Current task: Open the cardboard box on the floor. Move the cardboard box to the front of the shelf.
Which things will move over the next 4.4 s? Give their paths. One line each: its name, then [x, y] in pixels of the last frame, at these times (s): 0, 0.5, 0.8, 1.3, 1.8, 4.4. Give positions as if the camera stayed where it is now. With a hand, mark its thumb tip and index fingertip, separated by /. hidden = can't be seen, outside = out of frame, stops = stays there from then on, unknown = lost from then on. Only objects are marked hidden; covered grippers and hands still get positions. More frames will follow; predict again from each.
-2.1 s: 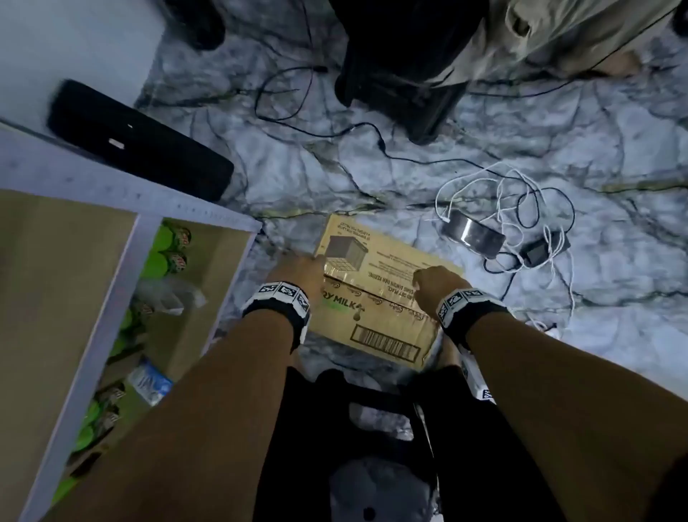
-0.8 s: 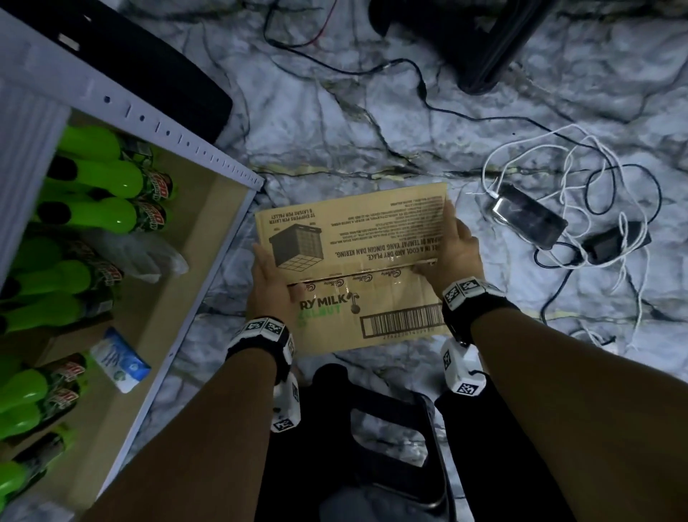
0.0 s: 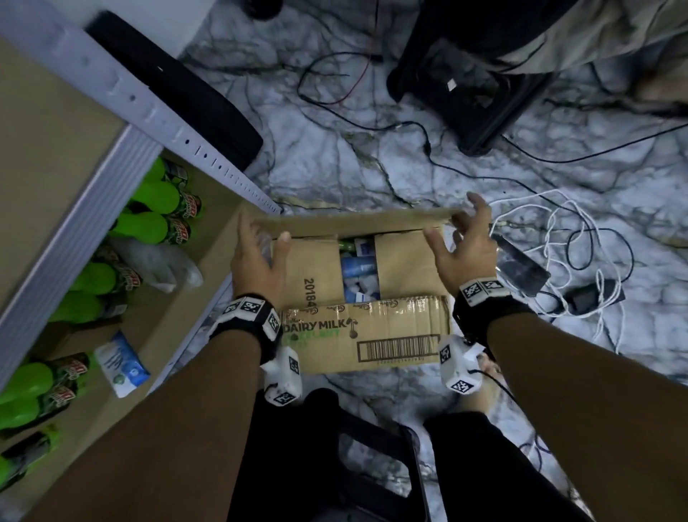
brown cardboard box: [360, 293] [358, 283] [359, 281] [360, 283] [359, 300] [373, 311]
left hand: [285, 232]/[243, 208] [306, 270]/[280, 231] [311, 307]/[301, 278] [302, 350]/[297, 370] [319, 405]/[316, 406] [277, 324]/[260, 252]
right hand: [428, 227]/[470, 194] [406, 255]/[429, 205] [411, 298]/[409, 277] [420, 342]/[424, 343] [444, 415]/[452, 405] [451, 288]/[470, 242]

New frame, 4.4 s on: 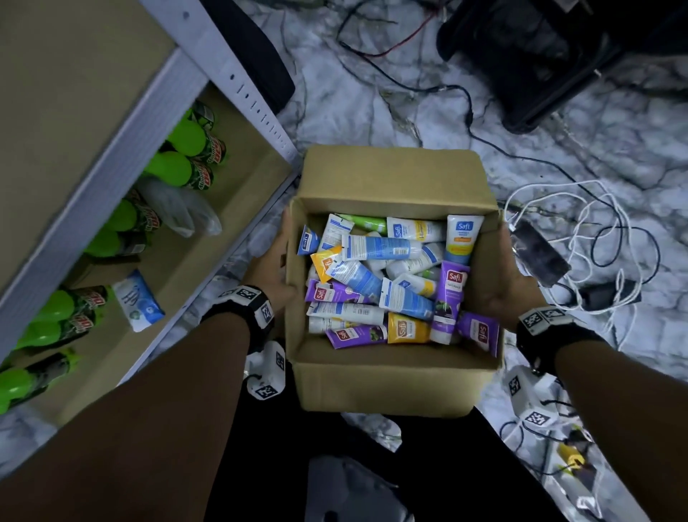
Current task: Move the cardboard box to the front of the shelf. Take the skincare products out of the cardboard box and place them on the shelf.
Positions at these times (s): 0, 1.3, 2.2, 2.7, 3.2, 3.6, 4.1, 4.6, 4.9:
brown cardboard box: [393, 282] outside outside outside outside outside stops
orange Safi tube: [327, 263] [327, 263] [327, 263] [327, 263] [327, 263] [309, 286] [265, 344] outside outside
white, yellow and blue Safi tube: [378, 248] [378, 248] [378, 248] [378, 248] [378, 248] [378, 248] [159, 483] outside outside
left hand: [298, 283]/[290, 208] outside outside outside outside [174, 502]/[160, 505] [174, 498]/[177, 493] outside outside
right hand: [477, 269]/[505, 225] [244, 450]/[175, 370] outside [135, 439]/[85, 433] [143, 422]/[117, 409] [151, 470]/[130, 478] [175, 455]/[154, 465] [111, 507]/[96, 501] outside

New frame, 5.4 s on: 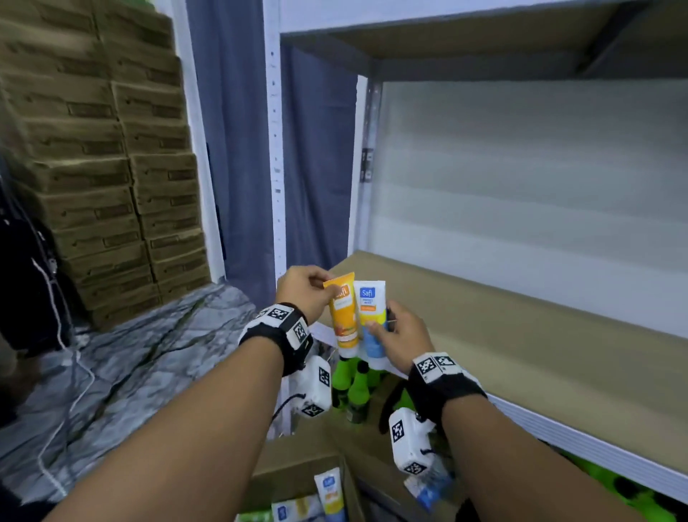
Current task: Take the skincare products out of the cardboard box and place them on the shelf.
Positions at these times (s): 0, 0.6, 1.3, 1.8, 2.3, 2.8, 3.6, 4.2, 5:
orange Safi tube: [343, 312] [372, 296] [372, 283] [373, 256] [376, 240] stops
white, yellow and blue Safi tube: [372, 317] [407, 299] [406, 287] [398, 259] [395, 246] [396, 239] stops
white, yellow and blue Safi tube: [331, 496] [331, 496] [331, 496] [331, 496] [331, 496] [331, 496] [331, 496] [321, 499] [309, 503]
left hand: [339, 290]/[336, 285] [371, 269]/[369, 263] [371, 299]/[368, 280] [372, 266]/[366, 252] [372, 249]/[367, 237] [365, 257]/[361, 245] [279, 436]/[279, 427] [260, 513]/[261, 501] [259, 512]/[261, 507]
right hand: [367, 323]/[370, 312] [402, 304]/[407, 290] [398, 305]/[407, 290] [393, 272]/[400, 259] [388, 255]/[397, 245] [389, 263]/[400, 253] [316, 422]/[315, 425] [321, 488]/[327, 491] [311, 512]/[319, 503]

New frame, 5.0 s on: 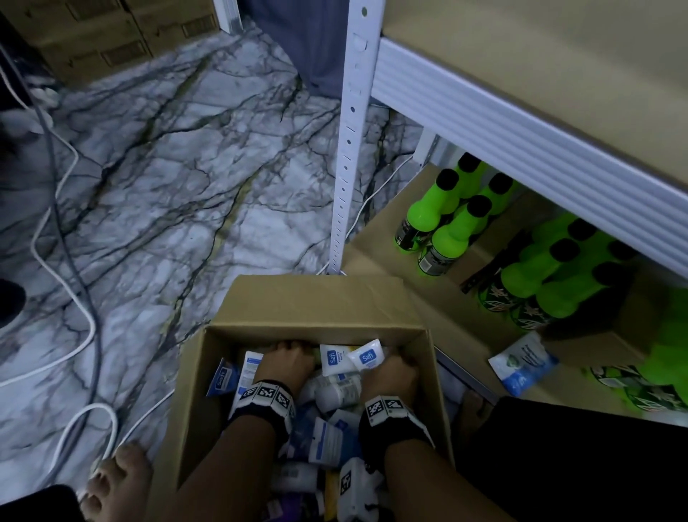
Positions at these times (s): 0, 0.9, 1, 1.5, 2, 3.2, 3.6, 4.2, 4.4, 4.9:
green Safi tube: hidden [348, 338] [371, 318] hidden outside outside outside outside stops
white, yellow and blue Safi tube: [360, 358] [411, 362] [449, 356] hidden hidden outside outside outside stops
left hand: [297, 360]/[299, 350] [350, 341]/[325, 301] [367, 327]/[310, 305] outside outside outside outside outside [540, 60]/[549, 51] [269, 353]/[268, 346]
right hand: [363, 370]/[372, 359] [388, 327]/[420, 332] [414, 307]/[457, 314] unknown

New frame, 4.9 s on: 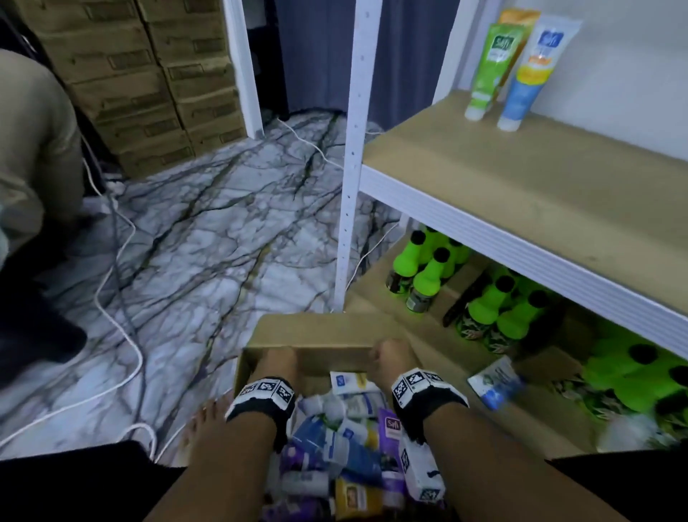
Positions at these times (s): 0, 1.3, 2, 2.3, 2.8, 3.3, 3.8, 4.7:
white Safi tube with yellow band: hidden [342, 409] [326, 326] [373, 242] [530, 141] [566, 161] [557, 152] [576, 92]
white Safi tube with golden band: [353, 382] [353, 382] [373, 329] [425, 251] [604, 152] [651, 177] [641, 167] [626, 106]
left hand: [290, 366]/[288, 363] [289, 399]/[284, 395] [332, 309]/[334, 300] [378, 225]/[376, 212] [549, 109]/[554, 93] [589, 138]/[609, 115] [562, 170]/[558, 154] [569, 107]/[557, 90]
right hand: [371, 370]/[373, 366] [365, 398]/[367, 386] [372, 336]/[383, 329] [419, 258]/[434, 246] [593, 162]/[620, 150] [642, 189]/[663, 170] [614, 201]/[638, 178] [603, 131]/[626, 117]

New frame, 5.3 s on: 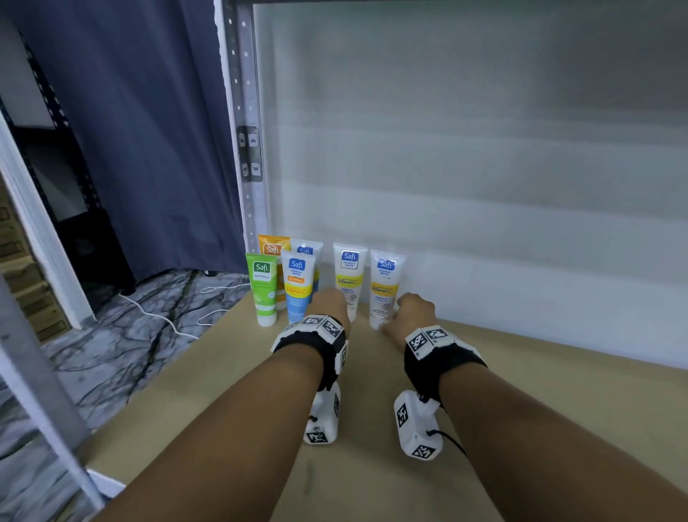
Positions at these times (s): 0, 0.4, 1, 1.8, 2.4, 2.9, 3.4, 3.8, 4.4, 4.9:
white Safi tube with yellow band: hidden hidden hidden outside outside outside [183, 481] [284, 453] [296, 459] [317, 382]
purple Safi tube: outside outside outside outside outside outside outside outside outside [379, 419]
left hand: [340, 313]/[332, 303] [313, 383]/[303, 367] outside outside outside outside outside/[179, 484] [275, 492]/[277, 457] [304, 515]/[294, 453] [324, 421]/[307, 388]
right hand: [380, 324]/[397, 311] [342, 401]/[355, 374] outside outside outside outside outside/[257, 512] [363, 469]/[369, 441] outside/[378, 500] [363, 428]/[383, 398]

